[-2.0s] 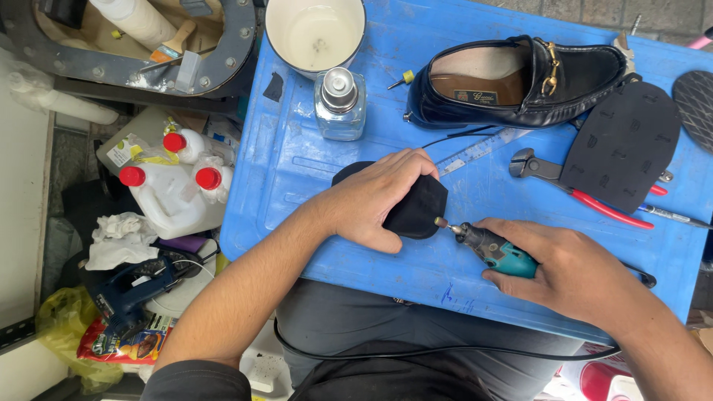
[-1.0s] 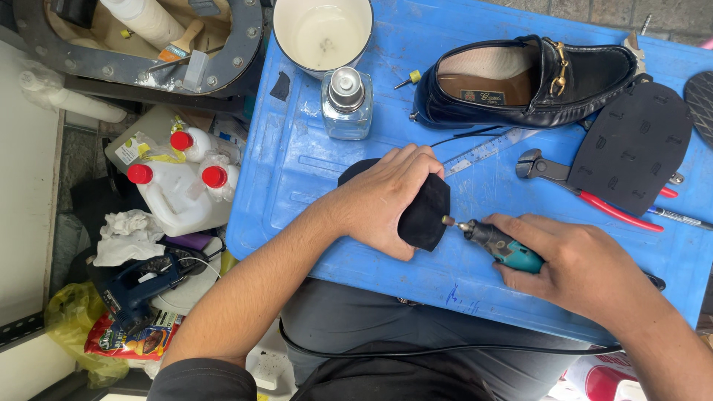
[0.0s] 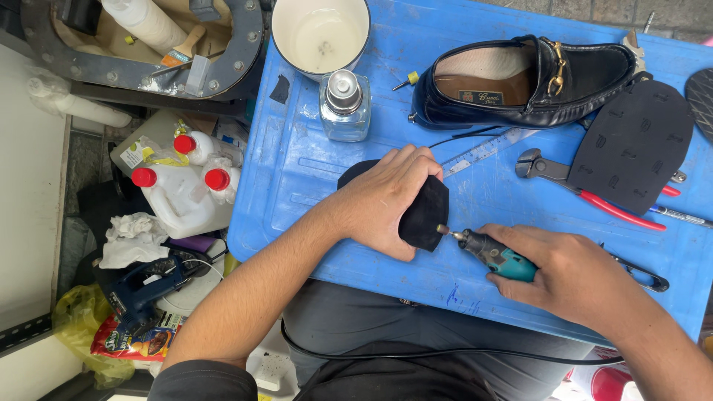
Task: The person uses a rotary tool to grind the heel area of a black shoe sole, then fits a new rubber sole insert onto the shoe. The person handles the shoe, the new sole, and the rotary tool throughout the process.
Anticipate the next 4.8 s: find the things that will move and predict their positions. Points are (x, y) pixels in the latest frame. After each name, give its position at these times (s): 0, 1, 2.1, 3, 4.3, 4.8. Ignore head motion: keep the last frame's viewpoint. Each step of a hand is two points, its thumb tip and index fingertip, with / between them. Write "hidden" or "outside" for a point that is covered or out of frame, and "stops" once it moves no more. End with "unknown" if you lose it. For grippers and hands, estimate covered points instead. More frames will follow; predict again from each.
plain black rubber half sole: (414, 208) (418, 201) (419, 193) (421, 191) (424, 185) (423, 185)
left hand: (409, 248)/(436, 181) (417, 239)/(434, 165) (420, 236)/(432, 158) (423, 230)/(432, 161) (432, 223)/(429, 151) (428, 225)/(427, 149)
right hand: (489, 283)/(481, 227) (480, 287)/(485, 230) (474, 295)/(479, 236) (482, 286)/(493, 231) (476, 290)/(485, 234) (476, 286)/(487, 227)

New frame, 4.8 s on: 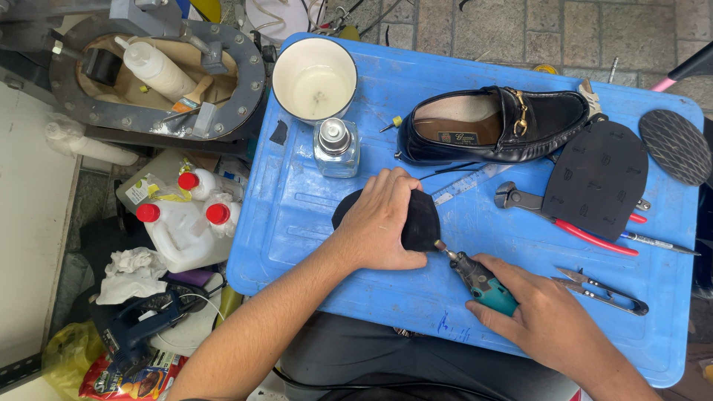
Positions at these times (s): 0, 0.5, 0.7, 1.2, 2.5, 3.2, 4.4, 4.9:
plain black rubber half sole: (412, 217) (409, 235) (410, 240) (409, 242) (410, 242) (400, 248) stops
teal corded rotary tool: (490, 291) (500, 283) (499, 278) (496, 283) (496, 286) (508, 275) (498, 271) (490, 281)
left hand: (419, 254)/(414, 184) (412, 274)/(429, 207) (413, 282)/(433, 213) (409, 284)/(431, 215) (408, 282)/(431, 217) (440, 215)/(444, 222) (440, 223)/(441, 229) (440, 223)/(441, 228)
right hand: (465, 312)/(473, 255) (487, 304)/(485, 252) (486, 297)/(476, 242) (488, 304)/(472, 251) (487, 304)/(474, 253) (490, 293)/(485, 238) (484, 288)/(480, 235) (479, 299)/(472, 246)

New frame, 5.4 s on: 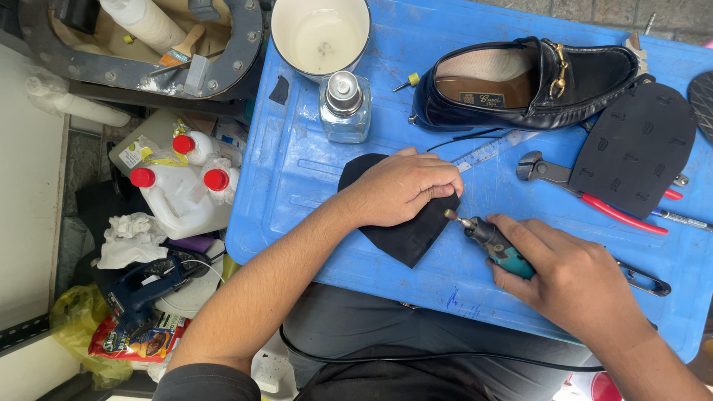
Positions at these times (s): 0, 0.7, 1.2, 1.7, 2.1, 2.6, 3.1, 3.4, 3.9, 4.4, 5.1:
plain black rubber half sole: (407, 225) (407, 223) (408, 222) (407, 222) (406, 220) (408, 219) (407, 218) (406, 218) (406, 217) (408, 218) (386, 207)
teal corded rotary tool: (506, 253) (502, 255) (493, 268) (493, 273) (494, 270) (493, 275) (487, 282) (495, 266) (487, 277) (487, 282) (533, 237)
left hand: (453, 191)/(453, 198) (452, 187)/(455, 194) (452, 182)/(454, 190) (451, 181)/(454, 188) (450, 178)/(453, 186) (449, 176)/(453, 184) (450, 175)/(453, 183) (450, 175)/(453, 181) (449, 176)/(453, 182) (449, 177)/(454, 183) (438, 136)/(428, 166)
right hand: (492, 271)/(490, 217) (486, 273)/(488, 221) (479, 288)/(477, 230) (478, 294)/(478, 235) (478, 290)/(478, 232) (483, 290)/(481, 237) (474, 301)/(468, 244) (483, 288)/(483, 230) (474, 298)/(470, 242) (469, 302)/(466, 243) (557, 222)/(511, 185)

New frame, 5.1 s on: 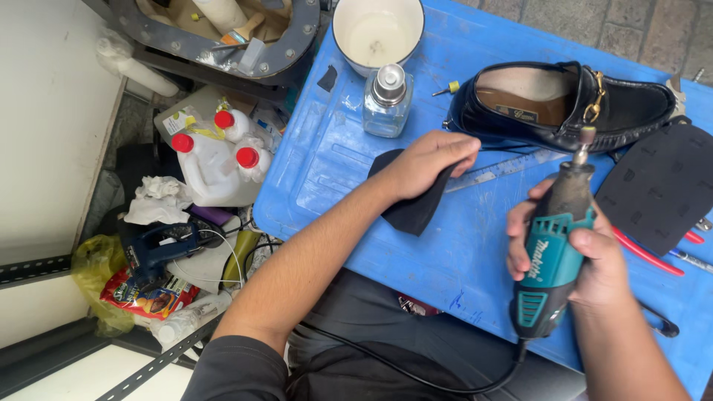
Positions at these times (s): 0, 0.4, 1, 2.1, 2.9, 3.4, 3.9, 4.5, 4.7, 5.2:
plain black rubber half sole: (412, 204) (427, 202) (443, 172) (431, 190) (424, 200) stops
teal corded rotary tool: (553, 251) (527, 246) (536, 236) (546, 242) (522, 244) (523, 240) (516, 252) (513, 254) (508, 260) (508, 265)
left hand: (474, 143)/(459, 172) (465, 230)/(474, 184) (467, 203)/(482, 148) (435, 238)/(466, 155) (412, 247)/(470, 184) (411, 246)/(467, 186) (411, 247)/(465, 186) (414, 246)/(462, 186) (415, 246)/(462, 186) (423, 245)/(462, 172)
right hand: (579, 237)/(537, 200) (552, 234)/(509, 196) (558, 216)/(525, 184) (568, 222)/(537, 182) (502, 262)/(504, 205) (506, 259)/(507, 203) (497, 266)/(498, 218) (495, 271)/(498, 216) (491, 276)/(492, 225) (481, 280)/(489, 227)

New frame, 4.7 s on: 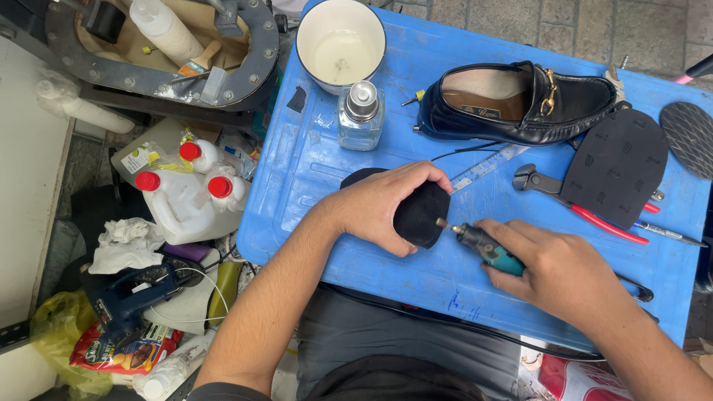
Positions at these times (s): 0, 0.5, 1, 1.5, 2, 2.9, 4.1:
teal corded rotary tool: (499, 255) (500, 260) (498, 269) (494, 274) (497, 271) (494, 286) (515, 271)
left hand: (411, 254)/(447, 190) (418, 252)/(446, 177) (422, 250)/(444, 172) (422, 248)/(444, 169) (423, 247)/(444, 168) (422, 247)/(444, 167) (419, 253)/(453, 182)
right hand: (485, 273)/(479, 224) (478, 278)/(477, 225) (478, 290)/(479, 238) (470, 297)/(477, 240) (475, 292)/(483, 238) (467, 307)/(475, 252) (494, 291)/(499, 235)

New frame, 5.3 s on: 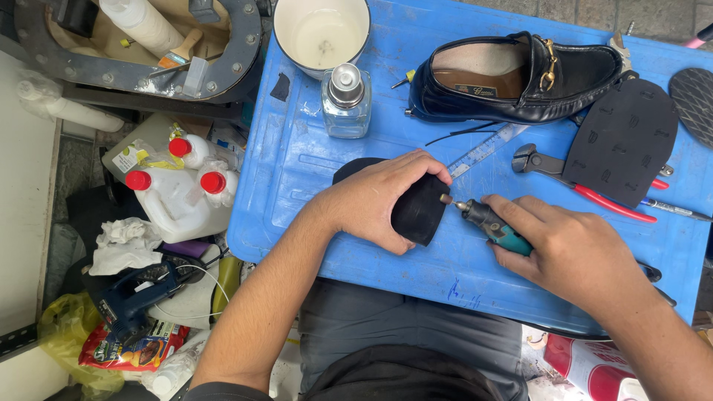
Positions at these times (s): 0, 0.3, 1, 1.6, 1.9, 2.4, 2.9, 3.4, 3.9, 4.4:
teal corded rotary tool: (505, 233) (503, 239) (505, 229) (503, 234) (503, 236) (503, 234) (500, 249) (497, 259) (498, 261) (498, 273)
left hand: (408, 249)/(447, 183) (409, 248)/(446, 182) (409, 249)/(446, 181) (409, 248)/(447, 182) (409, 248)/(446, 182) (412, 247)/(444, 175) (414, 247)/(442, 170) (415, 245)/(441, 169) (417, 246)/(440, 163) (416, 245)/(439, 161)
right hand: (495, 253)/(488, 200) (491, 257)/(483, 207) (493, 251)/(488, 197) (491, 254)/(485, 201) (491, 256)/(486, 205) (486, 257)/(484, 201) (482, 270)/(478, 214) (477, 280)/(474, 226) (476, 284)/(476, 228) (472, 297)/(469, 241)

